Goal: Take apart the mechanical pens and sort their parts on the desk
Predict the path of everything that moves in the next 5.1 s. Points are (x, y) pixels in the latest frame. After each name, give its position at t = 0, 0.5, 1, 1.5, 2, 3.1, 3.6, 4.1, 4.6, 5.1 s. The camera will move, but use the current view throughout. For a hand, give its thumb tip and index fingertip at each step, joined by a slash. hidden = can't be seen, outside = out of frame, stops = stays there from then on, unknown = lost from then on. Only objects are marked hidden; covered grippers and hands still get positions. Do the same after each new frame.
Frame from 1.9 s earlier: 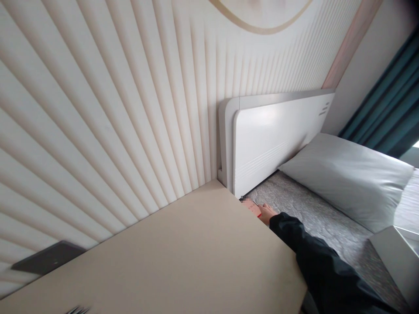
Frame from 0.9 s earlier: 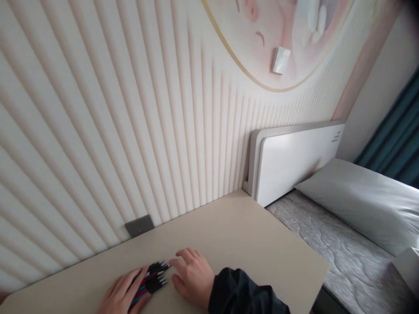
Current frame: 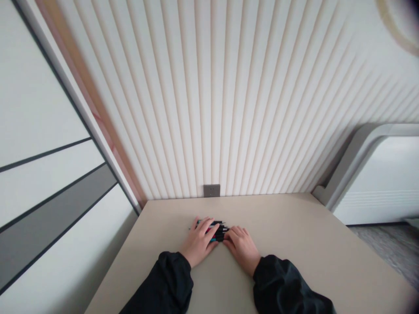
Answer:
left hand: (218, 242)/(221, 227) (219, 242)/(221, 240) (219, 251)/(219, 251) (218, 248)/(220, 246) (218, 245)/(223, 240) (218, 249)/(220, 248) (219, 251)/(221, 248) (219, 248)/(222, 245) stops
right hand: (226, 241)/(226, 242) (226, 241)/(225, 244) (226, 248)/(227, 257) (225, 247)/(222, 248) (226, 245)/(220, 242) (224, 249)/(223, 251) (226, 248)/(227, 257) (227, 246)/(225, 250) (227, 246)/(223, 250) (227, 247)/(222, 246)

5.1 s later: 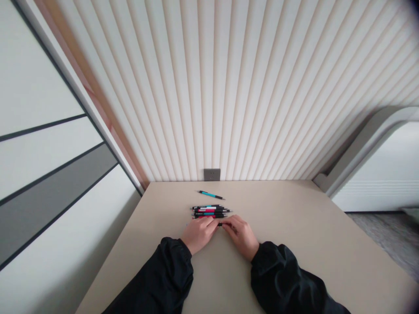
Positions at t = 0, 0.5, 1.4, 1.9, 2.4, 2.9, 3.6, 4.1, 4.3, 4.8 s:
teal and black mechanical pen: (208, 225) (208, 222) (210, 224) (222, 222) (238, 216) (239, 216) (241, 219) (232, 228) (221, 230) (205, 230)
small metal pen tip: hidden (223, 222) (252, 199) (254, 195) (250, 191) (251, 189) (251, 195) stops
left hand: (216, 227)/(219, 223) (216, 225)/(219, 219) (214, 226)/(222, 221) (225, 225)/(233, 220) (244, 218)/(251, 214) (243, 218)/(250, 214) (246, 221)/(250, 220) (236, 230)/(243, 228) (226, 233)/(233, 230) (212, 231)/(215, 229)
right hand: (225, 227)/(220, 225) (226, 223)/(222, 220) (256, 203)/(250, 200) (258, 198)/(254, 198) (256, 194)/(252, 193) (257, 194)/(253, 189) (254, 220)/(253, 223) (245, 229)/(246, 231) (235, 232)/(238, 234) (221, 229)/(222, 232)

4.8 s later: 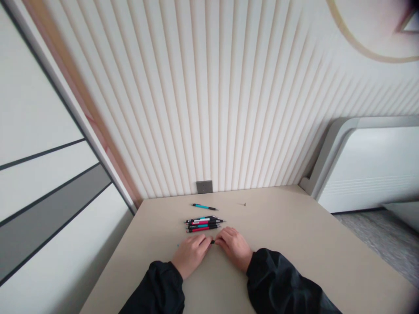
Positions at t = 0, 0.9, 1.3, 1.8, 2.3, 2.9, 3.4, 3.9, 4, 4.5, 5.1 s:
teal and black mechanical pen: (200, 243) (204, 238) (211, 233) (211, 236) (211, 235) (208, 242) (210, 242) (212, 246) (212, 246) (209, 251) (209, 236)
left hand: (207, 244)/(210, 241) (201, 240)/(204, 236) (198, 239)/(200, 233) (197, 240)/(200, 239) (199, 238)/(201, 236) (203, 245)/(202, 242) (205, 246)/(204, 244) (206, 249)/(205, 246) (206, 250)/(205, 246) (203, 247)/(196, 260) (209, 237)/(211, 234)
right hand: (216, 240)/(217, 243) (218, 235)/(217, 243) (226, 228)/(228, 241) (226, 232)/(227, 242) (225, 233)/(224, 238) (222, 238)/(224, 250) (224, 239)/(224, 246) (223, 238)/(230, 259) (222, 239)/(231, 257) (221, 248)/(225, 256) (217, 241)/(216, 236)

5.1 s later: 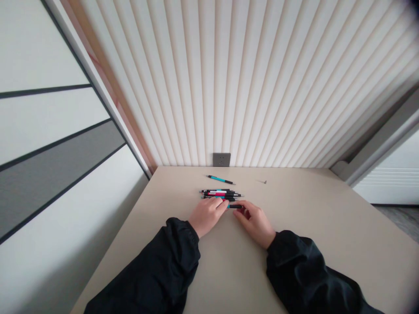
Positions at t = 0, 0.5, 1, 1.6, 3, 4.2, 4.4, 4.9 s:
left hand: (226, 208)/(228, 204) (228, 210)/(223, 210) (228, 211)/(222, 211) (228, 213)/(221, 214) (227, 212)/(226, 211) stops
right hand: (235, 212)/(233, 207) (259, 193)/(237, 197) (238, 210)/(233, 203) (237, 213)/(231, 209) stops

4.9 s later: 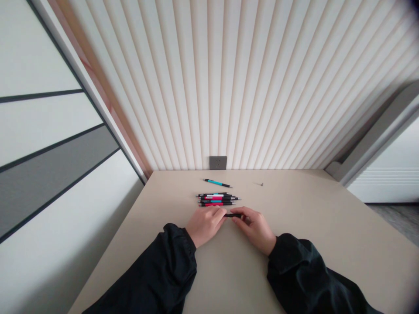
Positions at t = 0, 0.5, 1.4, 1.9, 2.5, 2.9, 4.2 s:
teal and black mechanical pen: (221, 215) (220, 214) (215, 209) (218, 216) (218, 217) (219, 220) (215, 214)
black pen grip section: (236, 215) (236, 214) (244, 208) (238, 216) (237, 217) (237, 219) (271, 193)
left hand: (225, 217)/(224, 218) (225, 217)/(223, 219) (216, 213)/(221, 209) (225, 218)/(226, 216) (224, 218)/(226, 218) (225, 221)/(227, 220) (222, 216)/(221, 218)
right hand: (236, 218)/(231, 213) (235, 218)/(231, 214) (243, 210)/(239, 208) (235, 219)/(231, 211) (234, 221)/(234, 215) (234, 222)/(234, 218) (271, 194)/(269, 192)

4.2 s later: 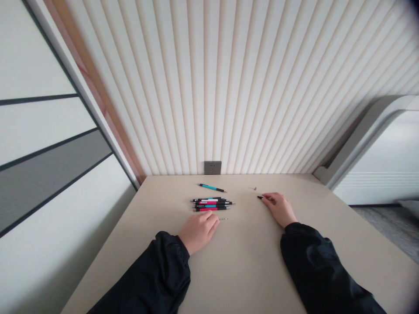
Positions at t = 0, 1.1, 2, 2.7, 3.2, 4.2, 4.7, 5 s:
teal and black mechanical pen: (209, 220) (209, 221) (209, 222) hidden hidden (211, 218) (224, 213) (226, 219)
thin white pen refill: (221, 219) (221, 219) (221, 221) (265, 192) (260, 192) stops
small pen spring: (225, 219) (251, 197) (251, 194) (251, 194) hidden hidden hidden hidden
left hand: (217, 222)/(216, 224) (217, 221)/(213, 225) (218, 223)/(216, 225) (216, 221)/(217, 222) (216, 221)/(218, 222) (217, 220)/(222, 213) (220, 216)/(223, 211) (224, 224)/(225, 224)
right hand: (264, 199)/(262, 197) (252, 200)/(250, 200) (229, 226)/(224, 223) (275, 195)/(273, 196) (271, 197)/(268, 197) (214, 233)/(211, 223) (230, 217)/(228, 212) (229, 217)/(227, 212)

